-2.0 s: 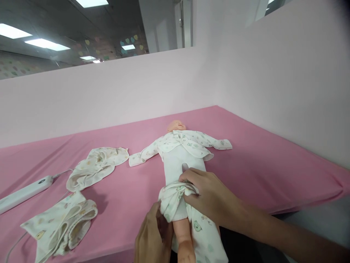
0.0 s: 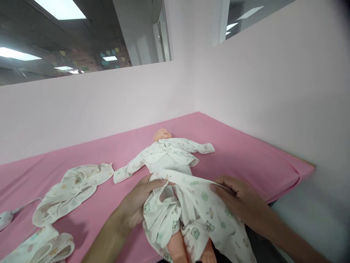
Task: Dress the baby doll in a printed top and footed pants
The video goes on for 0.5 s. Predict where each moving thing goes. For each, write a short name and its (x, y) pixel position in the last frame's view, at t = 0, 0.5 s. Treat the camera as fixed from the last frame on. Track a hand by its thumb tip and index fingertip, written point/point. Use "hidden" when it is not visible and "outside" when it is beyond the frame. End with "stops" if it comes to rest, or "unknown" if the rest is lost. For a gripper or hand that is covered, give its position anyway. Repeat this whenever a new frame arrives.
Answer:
left hand: (170, 180)/(168, 188) (162, 173)/(168, 177)
right hand: (214, 183)/(217, 196) (194, 169)/(195, 178)

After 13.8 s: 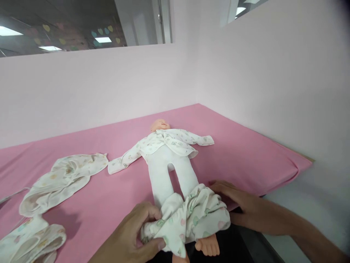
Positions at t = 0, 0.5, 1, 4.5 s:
white printed baby pants: (187, 218) (189, 222) (184, 206) (178, 184)
left hand: (160, 238)/(159, 226) (161, 229)/(159, 224) (150, 202)/(147, 216) (149, 140)/(155, 139)
right hand: (220, 209)/(209, 194) (192, 198)/(192, 201) (194, 170)/(195, 177) (151, 143)/(155, 143)

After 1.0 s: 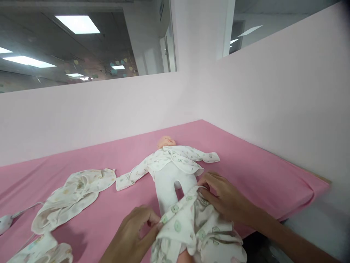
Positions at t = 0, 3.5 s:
white printed baby pants: (194, 226) (186, 203)
left hand: (161, 220)/(157, 236) (158, 156)/(163, 155)
right hand: (202, 188)/(204, 195) (160, 159)/(163, 159)

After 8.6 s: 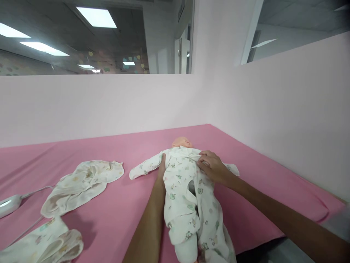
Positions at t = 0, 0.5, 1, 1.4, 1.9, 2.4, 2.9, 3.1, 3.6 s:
white printed long-sleeved baby top: (182, 152) (182, 152) (185, 152) (185, 155) (185, 155) (187, 156) (189, 160) stops
right hand: (199, 162)/(200, 167) (206, 162)/(205, 165) (217, 161)/(215, 167) (212, 167)/(214, 168) (212, 170)/(212, 172) (215, 170)/(216, 171) (216, 181)/(214, 180) (214, 179)/(214, 174) (218, 187)/(221, 193)

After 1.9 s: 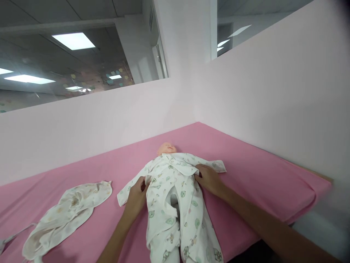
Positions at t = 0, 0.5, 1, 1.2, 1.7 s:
white printed long-sleeved baby top: (171, 163) (171, 164) (170, 170) stops
left hand: (152, 180)/(148, 187) (144, 188)/(143, 192) (145, 199)/(148, 203) (141, 198)/(142, 200) (145, 207)/(147, 214)
right hand: (197, 174)/(198, 176) (198, 175)/(199, 175) (197, 187)/(195, 187) (198, 184)/(199, 179) (203, 192)/(207, 198)

